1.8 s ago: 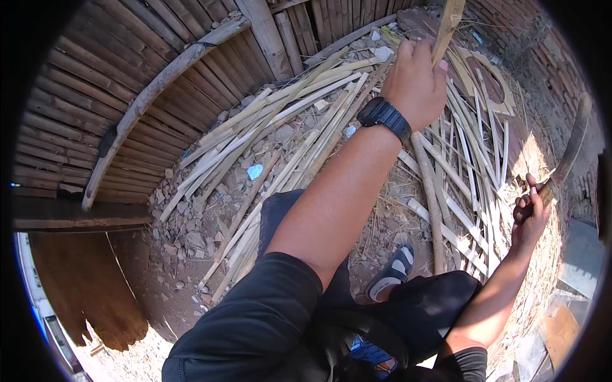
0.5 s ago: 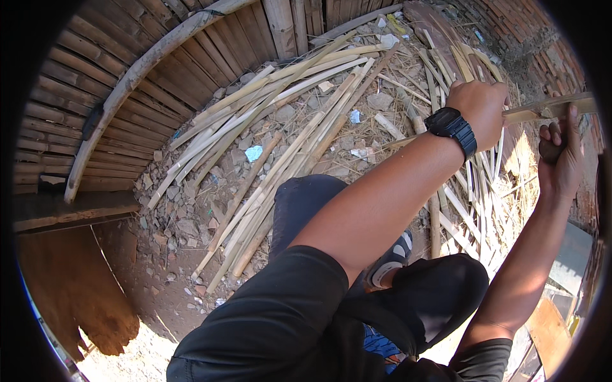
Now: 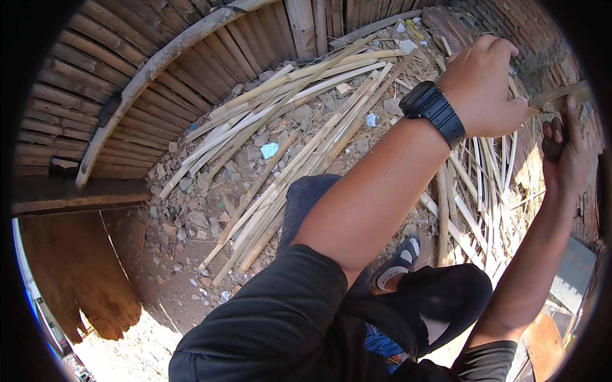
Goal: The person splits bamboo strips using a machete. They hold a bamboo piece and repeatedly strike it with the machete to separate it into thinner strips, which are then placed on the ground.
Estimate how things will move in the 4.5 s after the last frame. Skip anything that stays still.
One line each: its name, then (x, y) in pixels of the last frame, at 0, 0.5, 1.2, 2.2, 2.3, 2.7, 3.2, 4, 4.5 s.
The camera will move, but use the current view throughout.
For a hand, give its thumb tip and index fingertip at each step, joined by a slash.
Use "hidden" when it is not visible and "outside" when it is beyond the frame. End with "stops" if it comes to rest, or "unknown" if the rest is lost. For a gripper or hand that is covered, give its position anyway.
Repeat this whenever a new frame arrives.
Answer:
long split bamboo strip: (545, 99) (571, 114) hidden (579, 99) (579, 93) hidden (578, 97) (562, 74) (558, 77)
machete with wooden handle: (559, 119) (582, 101) (579, 98) (572, 156) (528, 144) (549, 139) (529, 137) (556, 140) (533, 136)
right hand: (569, 104)/(560, 97) (568, 107)/(559, 106) (562, 114)/(552, 105) (544, 222)/(526, 206) (518, 215)/(499, 194) (531, 205)/(504, 192) (522, 198)/(500, 191) (542, 202)/(515, 200) (524, 188)/(501, 193)

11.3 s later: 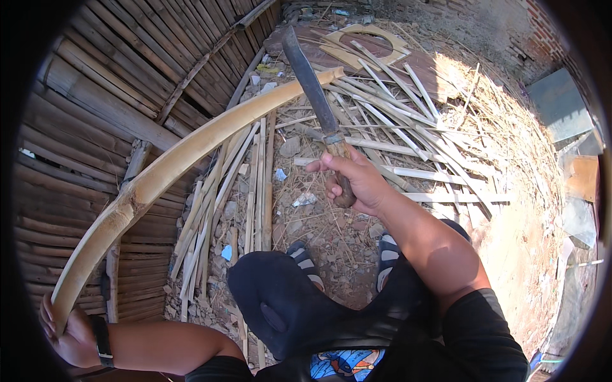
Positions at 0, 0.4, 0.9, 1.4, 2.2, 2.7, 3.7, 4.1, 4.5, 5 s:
long split bamboo strip: (167, 169) (306, 122) (341, 131) (347, 130) (300, 150) (299, 156) (310, 144) (289, 165) (280, 176) (275, 184)
machete with wooden handle: (320, 107) (419, 92) (430, 105) (407, 82) (364, 106) (363, 106) (336, 126) (342, 135) (346, 134) (355, 125)
right hand: (325, 154)/(321, 151) (403, 121)/(397, 119) (411, 120)/(411, 126) (386, 116)/(389, 117) (383, 143)/(388, 133) (392, 142)/(397, 127) (371, 165)/(373, 150) (379, 168)/(377, 155) (380, 165)/(382, 152) (382, 158)/(383, 148)

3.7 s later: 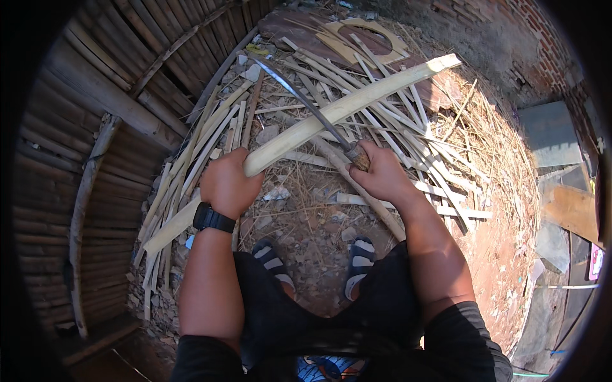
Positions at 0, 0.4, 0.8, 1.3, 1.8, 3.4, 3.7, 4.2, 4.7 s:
long split bamboo strip: (292, 138) (265, 162) (253, 173) (247, 181) (244, 181) (285, 133) (291, 130) (286, 131) (292, 113)
machete with wooden handle: (323, 121) (328, 132) (333, 132) (344, 123) (367, 106) (384, 94) (308, 143) (360, 97) (362, 98)
left hand: (259, 171)/(249, 162) (260, 172)/(250, 164) (266, 175)/(255, 164) (271, 176)/(259, 163) (267, 173)/(256, 161) (240, 173)/(229, 162) (233, 176)/(226, 159) (235, 175)/(226, 159) (238, 168)/(226, 154)
right hand: (356, 169)/(361, 153) (364, 174)/(363, 159) (366, 170)/(369, 156) (369, 163)/(371, 153) (372, 156)/(376, 148) (377, 155)/(379, 138) (361, 174)/(357, 156) (379, 151)/(378, 139) (390, 157)/(391, 145)

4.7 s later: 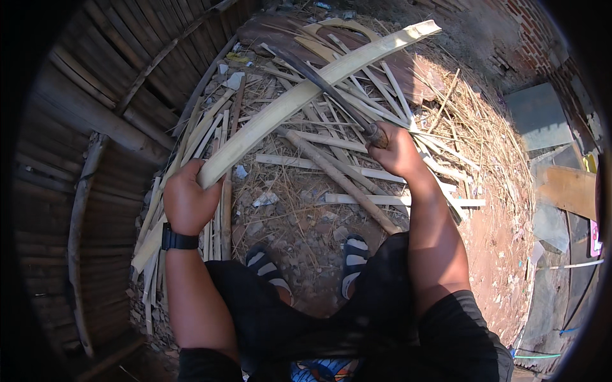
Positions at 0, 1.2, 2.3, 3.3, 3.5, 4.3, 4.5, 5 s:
long split bamboo strip: (268, 118) (284, 149) (274, 129) (279, 138) (273, 157) (291, 120) (275, 118) (270, 111)
machete with wooden handle: (337, 97) (289, 153) (366, 84) (313, 121) (293, 147) (285, 161) (359, 88) (340, 97)
left hand: (220, 178)/(207, 165) (239, 189)/(225, 178) (217, 180)/(208, 165) (232, 183)/(217, 174) (224, 195)/(210, 183) (226, 181)/(209, 171) (217, 179)/(200, 170) (214, 176)/(198, 167)
right hand: (369, 152)/(370, 141) (351, 176)/(349, 157) (380, 139)/(382, 127) (353, 164)/(350, 145) (348, 170)/(348, 156) (350, 181)/(344, 159) (376, 147)/(377, 131) (371, 155)/(370, 140)

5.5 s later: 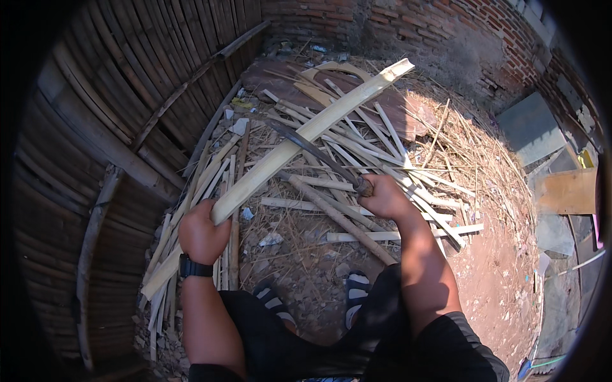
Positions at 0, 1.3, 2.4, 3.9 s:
long split bamboo strip: (273, 162) (278, 166) (274, 176) (270, 162)
machete with wooden handle: (325, 159) (323, 143) (379, 129) (347, 133)
right hand: (359, 201)/(355, 183) (354, 188)/(355, 175) (375, 176)/(378, 170) (365, 184)/(368, 179)

